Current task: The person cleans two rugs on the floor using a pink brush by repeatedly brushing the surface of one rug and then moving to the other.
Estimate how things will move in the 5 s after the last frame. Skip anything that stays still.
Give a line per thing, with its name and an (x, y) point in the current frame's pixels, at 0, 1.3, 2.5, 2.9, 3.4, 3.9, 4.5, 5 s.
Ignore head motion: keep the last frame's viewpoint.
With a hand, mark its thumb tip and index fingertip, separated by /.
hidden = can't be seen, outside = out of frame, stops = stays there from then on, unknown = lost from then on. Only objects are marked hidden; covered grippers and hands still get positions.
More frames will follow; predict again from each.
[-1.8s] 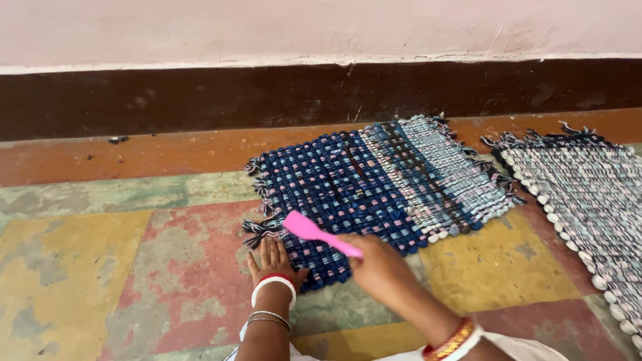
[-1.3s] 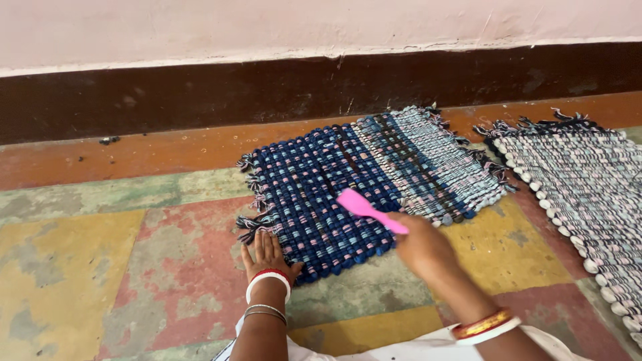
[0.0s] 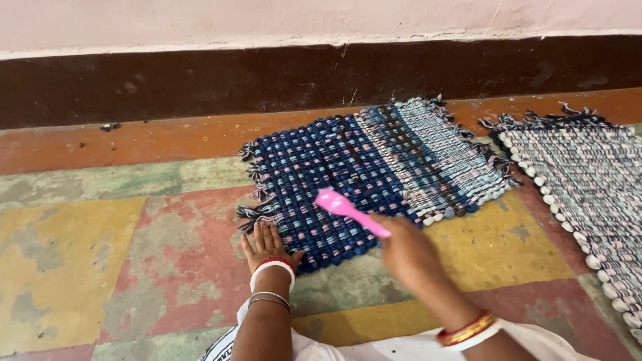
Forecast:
pink brush: (351, 212) (326, 230) (385, 207) (357, 220) (316, 221) (380, 208) (390, 207) (357, 222)
right hand: (385, 240)/(374, 220) (361, 255)/(350, 236) (416, 228)/(405, 211) (394, 237)/(381, 223) (354, 245)/(342, 224) (412, 230)/(400, 211) (424, 229)/(412, 211) (392, 242)/(382, 225)

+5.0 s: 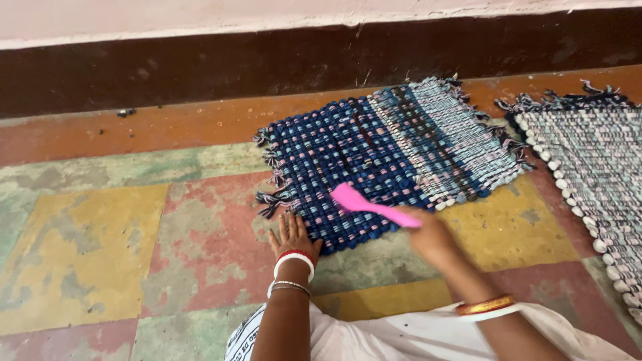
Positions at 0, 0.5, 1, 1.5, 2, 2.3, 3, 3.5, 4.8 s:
pink brush: (373, 208) (346, 213) (412, 198) (387, 204) (370, 210) (431, 198) (371, 205) (401, 192) (397, 189)
right hand: (407, 226)/(397, 210) (383, 235)/(370, 217) (439, 215)/(429, 198) (419, 223)/(408, 206) (407, 227)/(395, 208) (463, 216)/(451, 201) (406, 227)/(398, 208) (432, 216)/(426, 196) (430, 215)/(422, 194)

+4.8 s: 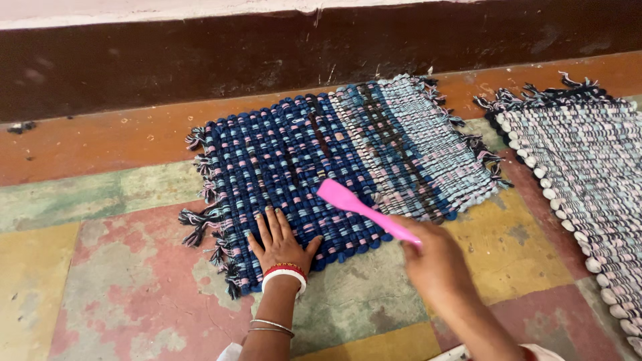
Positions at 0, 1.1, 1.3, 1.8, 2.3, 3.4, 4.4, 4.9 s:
pink brush: (367, 212) (407, 206) (402, 200) (404, 203) (351, 219) (420, 199) (447, 196) (466, 189)
right hand: (405, 244)/(396, 218) (442, 238)/(432, 215) (440, 230)/(433, 207) (444, 239)/(431, 216) (392, 253)/(380, 229) (459, 226)/(452, 205) (487, 220)/(474, 203) (502, 213)/(490, 195)

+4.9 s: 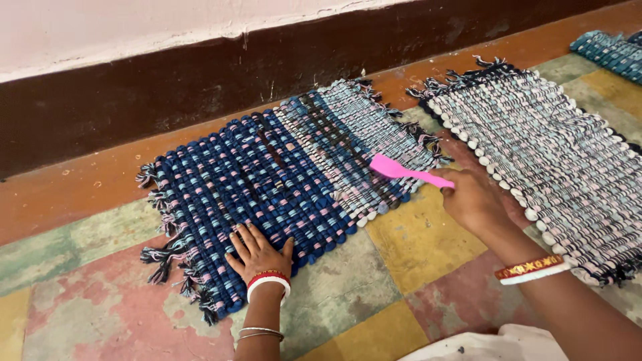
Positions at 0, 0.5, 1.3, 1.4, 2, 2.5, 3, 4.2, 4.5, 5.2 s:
pink brush: (410, 173) (395, 179) (376, 190) (384, 189) (389, 176) (403, 161) (381, 192) (387, 180) (375, 188) (357, 203)
left hand: (291, 240)/(246, 225) (303, 243)/(254, 224) (323, 258)/(280, 226) (328, 259)/(288, 225) (355, 234)/(320, 190) (357, 212)/(320, 175) (338, 227)/(307, 192) (321, 241)/(301, 209) (313, 247)/(302, 217) (318, 246)/(300, 218)
right hand: (444, 189)/(431, 175) (436, 198)/(423, 183) (414, 200)/(398, 186) (420, 200)/(403, 185) (429, 190)/(410, 174) (436, 167)/(417, 154) (425, 200)/(403, 183) (424, 196)/(404, 181) (410, 203)/(391, 187) (403, 219)/(383, 203)

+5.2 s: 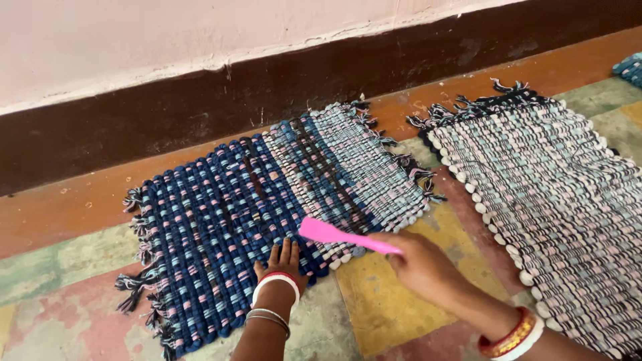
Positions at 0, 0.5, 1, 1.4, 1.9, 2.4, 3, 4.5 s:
pink brush: (347, 238) (381, 212) (414, 206) (390, 212) (393, 210) (399, 207) (410, 198) (428, 180)
right hand: (395, 260)/(376, 240) (425, 233)/(408, 212) (457, 233)/(439, 214) (428, 241)/(414, 224) (430, 221)/(411, 209) (438, 222)/(421, 204) (454, 221)/(442, 208) (471, 203)/(460, 187)

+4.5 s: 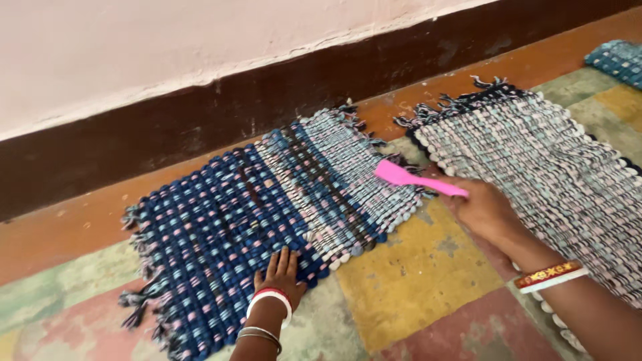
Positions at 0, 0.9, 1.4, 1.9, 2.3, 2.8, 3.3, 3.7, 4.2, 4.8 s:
pink brush: (419, 180) (343, 209) (328, 214) (304, 243) (269, 265) (285, 247) (305, 235) (257, 264) (310, 236) (326, 236)
left hand: (306, 283)/(294, 251) (246, 307)/(215, 278) (277, 297)/(250, 266) (273, 301)/(242, 274) stops
right hand: (462, 199)/(451, 184) (385, 222)/(365, 209) (370, 223)/(354, 206) (342, 252)/(323, 238) (318, 275)/(299, 255) (333, 263)/(317, 243) (349, 252)/(330, 232) (303, 279)/(283, 259) (353, 251)/(334, 230) (365, 253)/(346, 232)

